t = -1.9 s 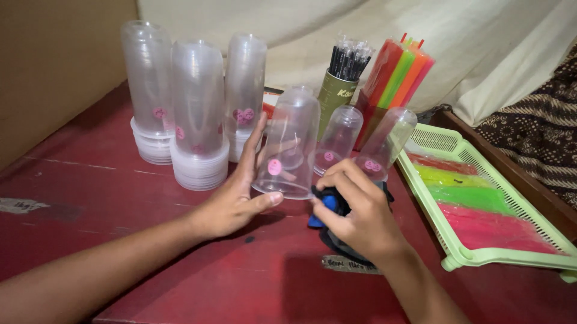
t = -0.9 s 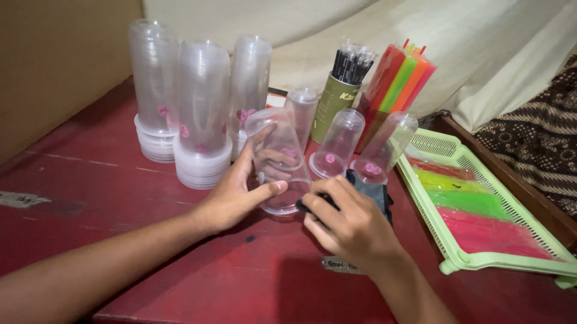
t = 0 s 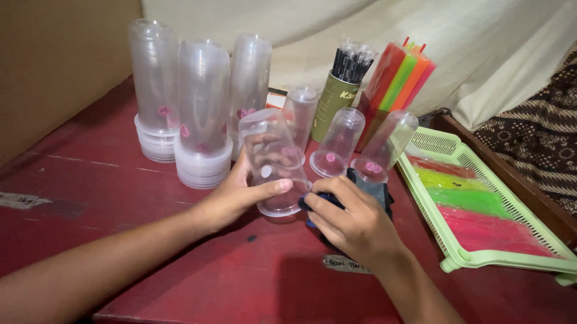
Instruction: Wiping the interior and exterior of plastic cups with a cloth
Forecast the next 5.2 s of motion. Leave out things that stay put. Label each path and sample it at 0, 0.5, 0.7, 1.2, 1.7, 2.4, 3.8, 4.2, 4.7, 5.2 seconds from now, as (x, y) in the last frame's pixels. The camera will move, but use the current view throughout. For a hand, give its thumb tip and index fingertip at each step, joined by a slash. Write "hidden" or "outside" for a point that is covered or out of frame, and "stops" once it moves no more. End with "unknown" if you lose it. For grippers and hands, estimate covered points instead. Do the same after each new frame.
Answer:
clear plastic cup with round sticker: (274, 164) (276, 163) (274, 165) (272, 169) (271, 172) (274, 192) (294, 184) (300, 195) (296, 181) (296, 181)
left hand: (286, 186)/(277, 141) (280, 174)/(282, 143) (278, 175)/(283, 144) (272, 180)/(285, 146) (267, 185)/(284, 144) (289, 213)/(295, 160) (280, 171)/(294, 171) (299, 215)/(311, 182) (298, 221)/(306, 174) (297, 230)/(298, 155)
right hand: (309, 206)/(308, 200) (305, 208)/(304, 200) (307, 206)/(304, 201) (311, 205)/(306, 204) (316, 201)/(306, 201) (303, 217)/(295, 210) (310, 198)/(300, 190) (343, 173)/(339, 159) (309, 199)/(301, 180) (298, 212)/(288, 196)

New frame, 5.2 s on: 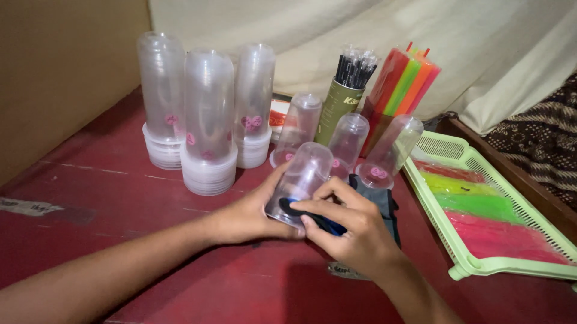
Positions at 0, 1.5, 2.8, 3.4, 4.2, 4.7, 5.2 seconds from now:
clear plastic cup with round sticker: (301, 186) (303, 187) (307, 202) (304, 181) (299, 177) stops
blue and gray cloth: (359, 220) (356, 221) (352, 222) (354, 224) (357, 229) (354, 230) (351, 228)
left hand: (302, 236)/(302, 160) (305, 242)/(311, 160) (303, 258)/(306, 158) (301, 208)/(292, 148) (304, 205)/(291, 139) stops
right hand: (303, 217)/(292, 202) (307, 228)/(284, 211) (342, 182)/(334, 156) (318, 214)/(299, 204) unknown

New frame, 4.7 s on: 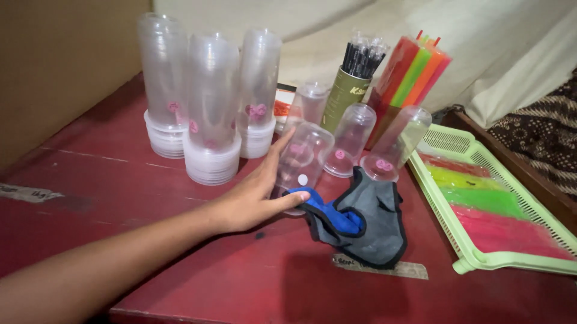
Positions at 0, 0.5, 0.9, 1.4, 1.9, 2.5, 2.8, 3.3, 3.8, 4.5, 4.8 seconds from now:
clear plastic cup with round sticker: (302, 167) (300, 166) (297, 166) (303, 177) (296, 164) (298, 170) (308, 184) (310, 189) (294, 156) (308, 176) (312, 182)
blue and gray cloth: (359, 221) (355, 219) (357, 216) (346, 210) (359, 215) (351, 217) (349, 220) (356, 212) (355, 212) (351, 207) (354, 207)
left hand: (307, 197)/(295, 128) (305, 195)/(292, 128) (300, 187)/(289, 127) (301, 219)/(300, 136) (304, 210)/(285, 128) (301, 213)/(295, 135) (299, 236)/(311, 145) (297, 243)/(315, 148) (302, 202)/(285, 123) (303, 228)/(308, 148) (306, 236)/(317, 153)

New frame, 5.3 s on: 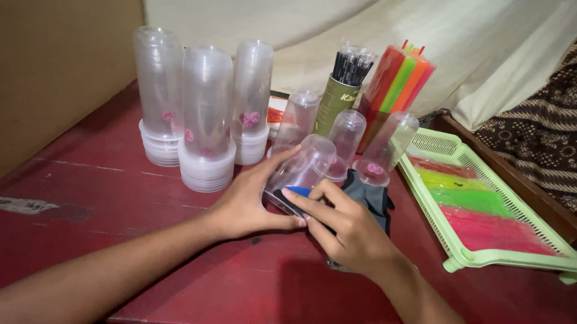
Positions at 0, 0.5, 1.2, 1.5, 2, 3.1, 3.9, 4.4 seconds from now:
clear plastic cup with round sticker: (302, 177) (303, 174) (304, 189) (301, 171) (297, 164) (315, 194) (300, 184) (307, 194)
left hand: (303, 225)/(300, 148) (301, 222)/(301, 144) (300, 242)/(310, 157) (303, 222)/(297, 141) (300, 218)/(293, 137) (301, 243)/(319, 168) (292, 229)/(300, 166) (288, 239)/(310, 171)
right hand: (306, 213)/(287, 191) (322, 196)/(302, 174) (346, 181)/(338, 149) (316, 203)/(301, 175) (311, 210)/(289, 192) (366, 176)/(348, 152) (351, 181)/(336, 149) (363, 181)/(341, 153)

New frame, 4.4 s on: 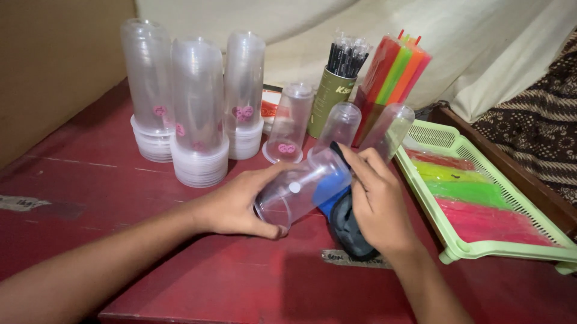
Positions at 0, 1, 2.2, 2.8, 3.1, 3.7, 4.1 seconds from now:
clear plastic cup with round sticker: (302, 187) (299, 190) (299, 185) (304, 175) (303, 182) (307, 196) (306, 196)
blue and gray cloth: (347, 209) (364, 218) (352, 220) (362, 208) (352, 221) (353, 230) (353, 232)
left hand: (283, 233)/(305, 164) (278, 234)/(302, 164) (279, 229)/(299, 163) (280, 211)/(298, 148) (277, 212)/(301, 151) (277, 219)/(305, 160) (274, 217)/(304, 164)
right hand: (358, 173)/(336, 145) (360, 178)/(349, 165) (339, 184)/(332, 157) (378, 153)/(372, 144) (345, 185)/(317, 154) (349, 201)/(317, 162) (346, 197)/(313, 164)

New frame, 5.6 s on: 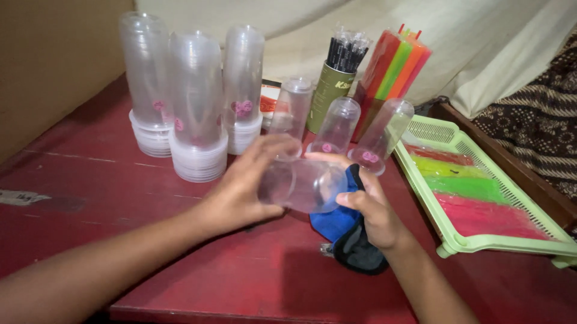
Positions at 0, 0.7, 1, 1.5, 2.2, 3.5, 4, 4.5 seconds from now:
clear plastic cup with round sticker: (303, 185) (298, 160) (297, 162) (304, 163) (301, 169) (305, 157) (305, 156) (305, 148)
blue and gray cloth: (352, 225) (356, 210) (337, 208) (339, 207) (339, 211) (330, 205) (339, 210) (342, 211)
left hand: (285, 213)/(300, 144) (284, 179)/(283, 173) (289, 192)/(289, 174) (291, 186)/(290, 176) (297, 204)/(288, 131) (296, 202)/(266, 147) (279, 168)/(265, 149) (269, 151)/(284, 137)
right hand: (340, 196)/(313, 149) (384, 165)/(394, 153) (329, 174)/(332, 149) (316, 188)/(336, 134) (306, 201)/(332, 131) (300, 193)/(308, 166) (299, 196)/(292, 182) (297, 197)/(294, 194)

